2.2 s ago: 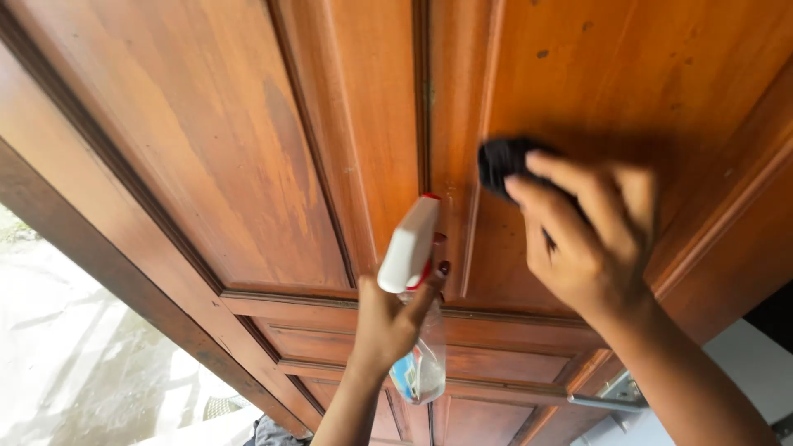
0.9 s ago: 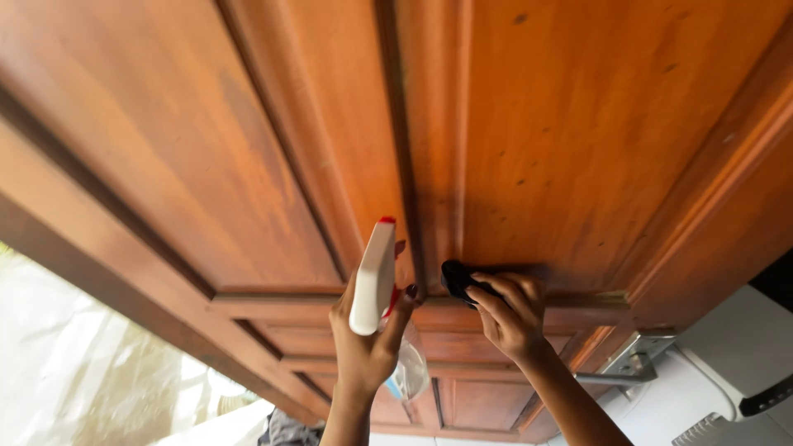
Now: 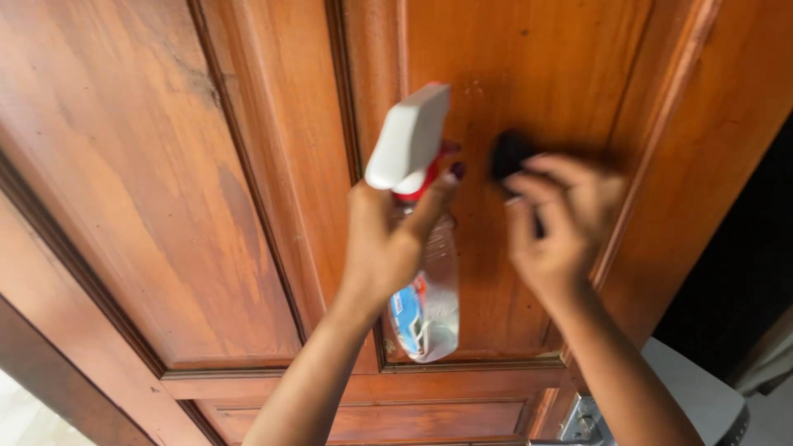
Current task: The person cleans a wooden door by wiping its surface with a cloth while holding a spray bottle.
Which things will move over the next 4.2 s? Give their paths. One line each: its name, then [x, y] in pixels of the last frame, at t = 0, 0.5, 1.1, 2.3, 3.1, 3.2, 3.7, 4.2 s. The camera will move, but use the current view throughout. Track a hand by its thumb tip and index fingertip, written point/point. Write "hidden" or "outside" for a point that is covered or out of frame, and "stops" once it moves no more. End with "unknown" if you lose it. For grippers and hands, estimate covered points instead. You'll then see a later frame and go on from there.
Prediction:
clear spray bottle with white and red trigger head: [421, 242] [352, 311] [390, 322] [405, 301] [366, 328] [374, 334] [381, 340] [371, 366]
black cloth: [514, 164] [413, 95] [455, 175] [477, 233] [440, 39] [442, 34] [481, 215] [446, 288]
left hand: [452, 178]/[451, 150] [359, 268]/[339, 215] [406, 281]/[401, 243] [423, 256]/[419, 227] [383, 283]/[373, 252] [392, 294]/[381, 256] [397, 306]/[390, 294] [379, 338]/[367, 304]
right hand: [522, 200]/[520, 188] [438, 141]/[433, 124] [484, 196]/[477, 192] [482, 251]/[474, 248] [472, 41]/[450, 59] [485, 39]/[459, 39] [494, 235]/[488, 236] [459, 300]/[443, 300]

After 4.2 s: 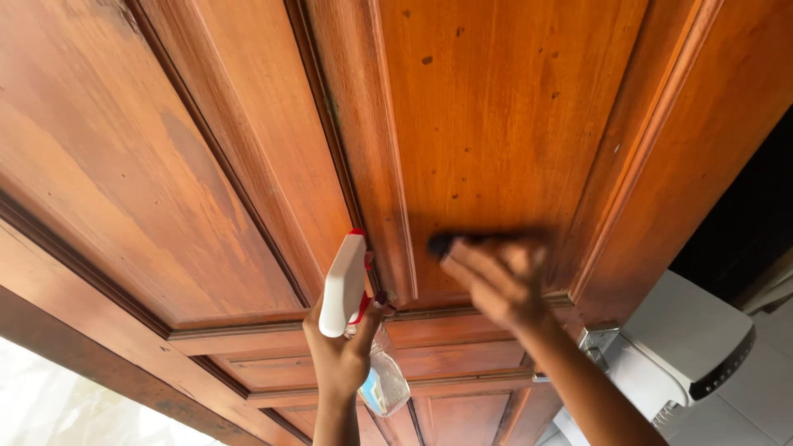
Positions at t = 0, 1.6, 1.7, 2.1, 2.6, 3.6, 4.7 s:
clear spray bottle with white and red trigger head: [368, 332] [412, 318] [410, 308] [426, 325] [393, 344] [377, 326] [532, 324]
black cloth: [450, 245] hidden hidden [545, 205] [471, 289] [433, 223] [644, 139]
left hand: [377, 302]/[362, 264] [426, 286]/[414, 257] [426, 279]/[412, 245] [443, 289]/[429, 253] [406, 309]/[389, 283] [396, 300]/[387, 269] [553, 299]/[536, 272]

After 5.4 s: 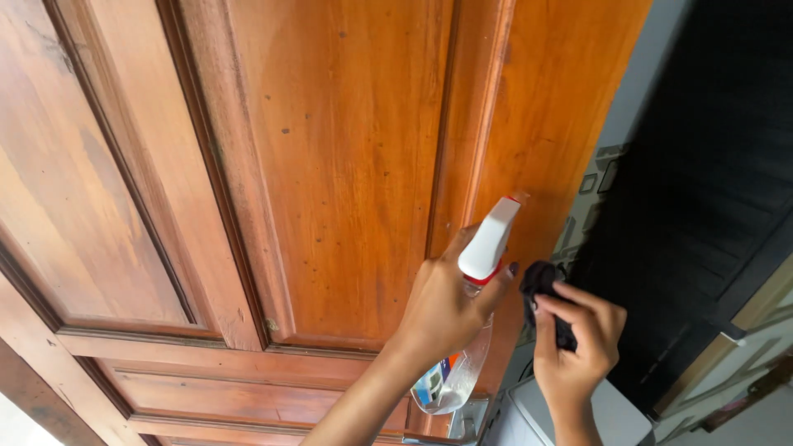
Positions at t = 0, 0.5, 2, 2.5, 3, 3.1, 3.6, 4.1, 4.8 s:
clear spray bottle with white and red trigger head: [468, 310] [421, 320] [384, 355] [372, 352] [395, 356] [398, 360] [383, 364] [300, 378] [209, 352]
black cloth: [544, 295] outside [462, 336] [421, 293] [476, 255] [468, 328] [485, 314] [335, 314] [283, 305]
left hand: [503, 271]/[487, 233] [444, 282]/[435, 242] [404, 324]/[391, 295] [388, 329]/[376, 304] [410, 337]/[396, 305] [411, 341]/[397, 306] [392, 359]/[372, 321] [313, 361]/[293, 334] [222, 339]/[210, 314]
right hand: [531, 306]/[532, 302] [557, 18]/[547, 16] [451, 354]/[453, 349] [433, 308]/[422, 302] [481, 281]/[475, 279] [469, 335]/[464, 333] [482, 326]/[474, 326] [328, 339]/[324, 326] [276, 332]/[277, 333]

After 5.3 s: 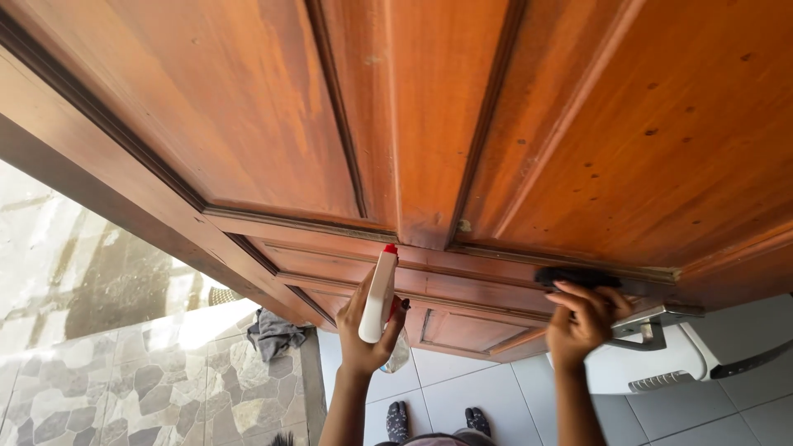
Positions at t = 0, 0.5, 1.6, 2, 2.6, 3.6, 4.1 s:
clear spray bottle with white and red trigger head: [387, 313] [290, 301] [262, 307] [176, 285] [148, 286] [110, 276] [125, 278]
black cloth: [575, 278] [443, 245] [395, 260] [244, 237] [236, 234] [153, 210] [186, 223]
left hand: [399, 305]/[380, 264] [305, 289]/[290, 252] [273, 300]/[259, 268] [188, 270]/[166, 247] [159, 277]/[140, 251] [126, 267]/[104, 240] [140, 266]/[122, 242]
right hand: [559, 287]/[548, 293] [433, 258]/[421, 260] [390, 272]/[386, 276] [247, 252]/[239, 246] [234, 246]/[225, 246] [153, 229]/[142, 225] [183, 238]/[178, 238]

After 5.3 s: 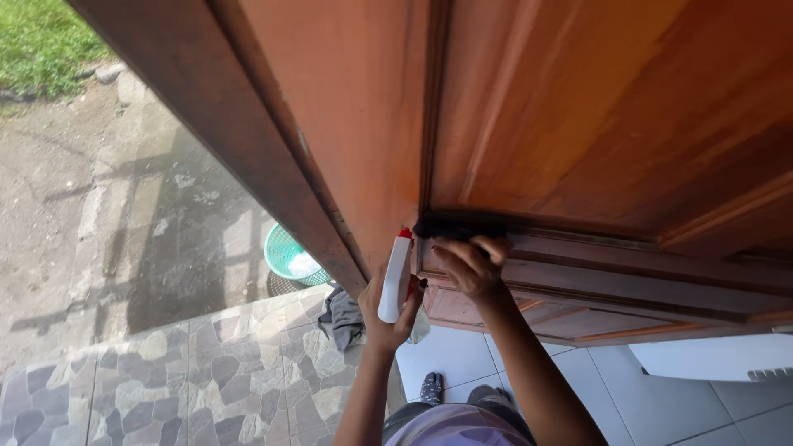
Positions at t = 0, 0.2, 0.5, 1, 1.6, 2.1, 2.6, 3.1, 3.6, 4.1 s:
clear spray bottle with white and red trigger head: [403, 292] [421, 297] [465, 300] [561, 319] [559, 326] [460, 325] [441, 322] [434, 332] [424, 327] [444, 322]
black cloth: [454, 227] [486, 245] [633, 266] [749, 276] [725, 299] [517, 238] [602, 268] [426, 234] [435, 262] [481, 252]
left hand: [417, 287]/[398, 252] [436, 290]/[419, 254] [481, 295]/[463, 259] [573, 308]/[558, 278] [581, 300]/[563, 276] [471, 314]/[458, 294] [453, 305]/[447, 286] [447, 315]/[441, 297] [437, 311]/[430, 294] [458, 308]/[451, 290]
right hand: [434, 255]/[438, 251] [479, 266]/[479, 266] [616, 279]/[601, 284] [730, 289]/[720, 283] [718, 303]/[714, 310] [500, 250]/[495, 246] [589, 266]/[581, 266] [438, 236]/[429, 238] [444, 264]/[442, 265] [483, 257]/[477, 260]

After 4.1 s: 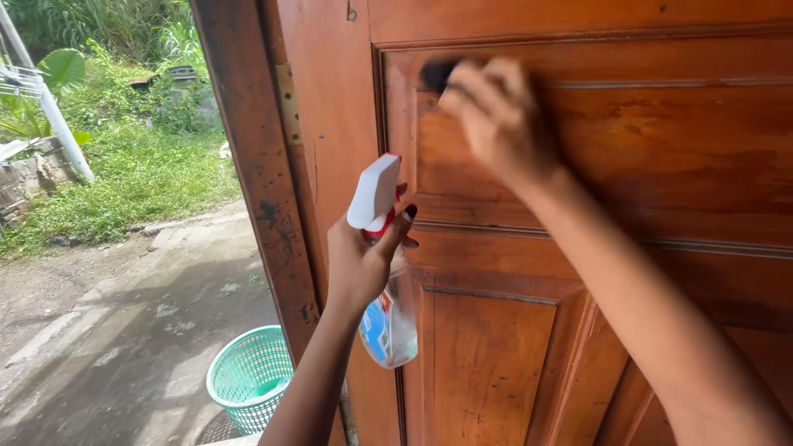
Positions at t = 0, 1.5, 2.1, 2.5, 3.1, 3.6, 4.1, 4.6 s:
clear spray bottle with white and red trigger head: [387, 266] [388, 262] [402, 269] [429, 270] [504, 248] [585, 224] outside outside
black cloth: [442, 76] [517, 187] [484, 190] [689, 121] outside outside outside outside
left hand: [409, 211]/[401, 190] [405, 209]/[396, 187] [429, 218]/[417, 198] [463, 216]/[453, 191] [543, 194]/[532, 161] [644, 162]/[622, 131] outside outside
right hand: [451, 108]/[439, 102] [527, 200]/[511, 208] [490, 211]/[474, 208] [689, 128]/[693, 98] outside outside [783, 149]/outside outside

